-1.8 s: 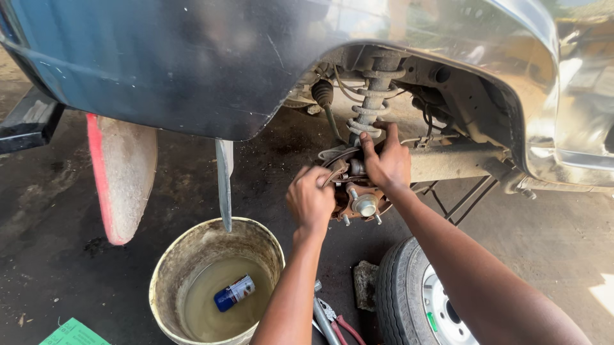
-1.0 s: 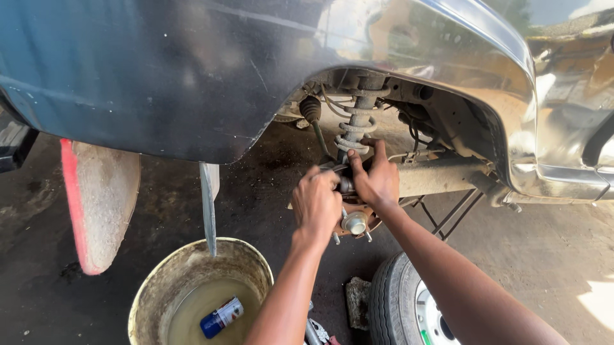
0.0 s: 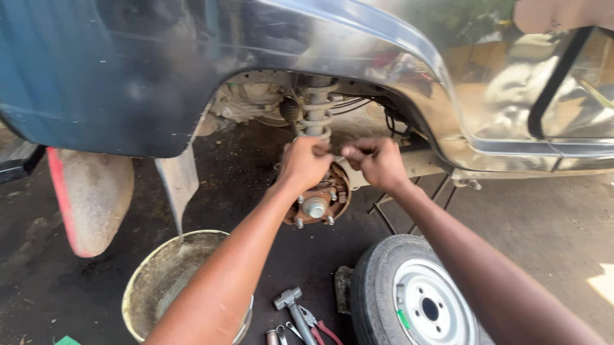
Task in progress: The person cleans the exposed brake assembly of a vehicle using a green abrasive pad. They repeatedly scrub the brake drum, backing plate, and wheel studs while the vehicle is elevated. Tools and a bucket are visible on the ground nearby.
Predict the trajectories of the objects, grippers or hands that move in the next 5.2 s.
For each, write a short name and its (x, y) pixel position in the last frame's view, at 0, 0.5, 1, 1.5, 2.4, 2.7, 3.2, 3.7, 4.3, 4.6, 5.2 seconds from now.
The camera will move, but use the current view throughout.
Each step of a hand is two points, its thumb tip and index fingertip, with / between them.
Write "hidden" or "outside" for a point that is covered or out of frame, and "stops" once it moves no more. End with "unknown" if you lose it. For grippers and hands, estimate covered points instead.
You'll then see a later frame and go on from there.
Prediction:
brown sandpaper piece with green backing: (337, 155) (337, 176) (339, 176) (338, 178) (339, 183) (337, 178) (337, 177) (339, 176) (347, 180) (353, 181) (349, 195)
left hand: (329, 156)/(328, 149) (335, 192)/(310, 149) (333, 190)/(311, 154) (330, 191)/(312, 157) (327, 191)/(312, 156) (327, 190)/(311, 156) (326, 189)/(311, 156) (326, 188)/(311, 156) (328, 187)/(313, 155) (330, 188)/(311, 155) (326, 185)/(311, 153)
right hand: (343, 149)/(345, 152) (346, 185)/(337, 170) (350, 188)/(336, 173) (351, 189)/(339, 172) (352, 187)/(342, 180) (351, 185)/(340, 177) (355, 190)/(344, 180) (356, 189)/(340, 173) (365, 191)/(342, 180) (362, 185)/(357, 177) (351, 195)/(350, 187)

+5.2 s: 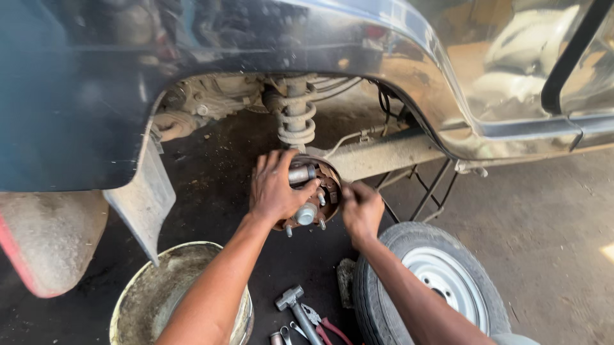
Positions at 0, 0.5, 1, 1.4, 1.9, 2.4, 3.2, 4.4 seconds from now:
brown sandpaper piece with green backing: (344, 191) (346, 203) (343, 198) (349, 184) (353, 177) (347, 194) (344, 198) (346, 172)
right hand: (346, 191)/(344, 182) (347, 198)/(343, 193) (347, 194)/(344, 193) (346, 190)/(344, 187) (353, 188)/(347, 185) (348, 198)/(340, 192) (345, 194)/(339, 192) (351, 179)/(348, 182)

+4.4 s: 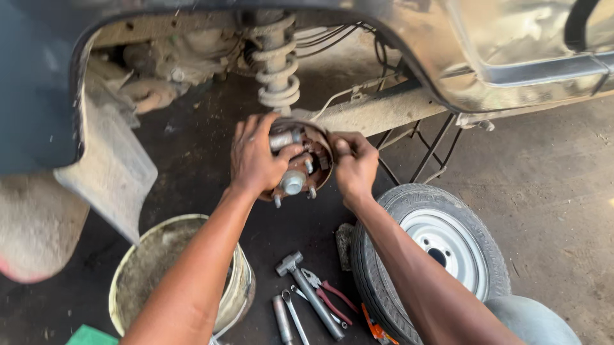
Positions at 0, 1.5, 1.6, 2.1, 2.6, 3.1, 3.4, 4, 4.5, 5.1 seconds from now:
brown sandpaper piece with green backing: (336, 142) (297, 136) (298, 136) (293, 137) (266, 134) (252, 130) (259, 132) (318, 168) (328, 213) (315, 234)
left hand: (298, 151)/(277, 117) (300, 155)/(278, 121) (300, 154)/(278, 120) (298, 155)/(276, 122) (285, 161)/(278, 119) (295, 163)/(265, 110) (290, 142)/(285, 129) (271, 181)/(271, 174) (263, 235)/(270, 216) (295, 251)/(298, 241)
right hand: (341, 149)/(338, 153) (322, 148)/(311, 133) (324, 152)/(312, 136) (324, 150)/(311, 140) (292, 163)/(272, 146) (291, 153)/(275, 140) (308, 129)/(297, 122) (340, 154)/(339, 141) (336, 182)/(338, 169) (324, 218)/(317, 206)

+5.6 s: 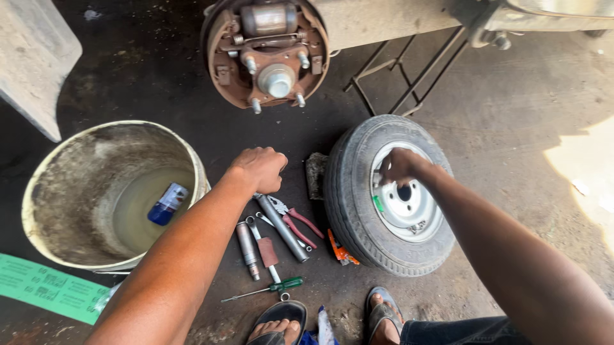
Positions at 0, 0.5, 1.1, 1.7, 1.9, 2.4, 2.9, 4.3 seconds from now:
small green abrasive pad: (378, 203) (370, 147) (321, 33) (283, 32) (316, 30) (285, 23) (258, 16) (254, 9)
left hand: (272, 179)/(276, 174) (306, 167)/(305, 163) (262, 67)/(229, 10) (260, 58)/(231, 9) (258, 55)/(231, 9) (260, 60)/(228, 13) (265, 61)/(228, 14) (263, 64)/(227, 17)
right hand: (382, 182)/(381, 176) (368, 155)/(370, 144) (326, 50)/(329, 55) (275, 45)/(281, 42) (309, 41)/(309, 47) (280, 40)/(285, 45) (266, 33)/(273, 36) (265, 29)/(273, 36)

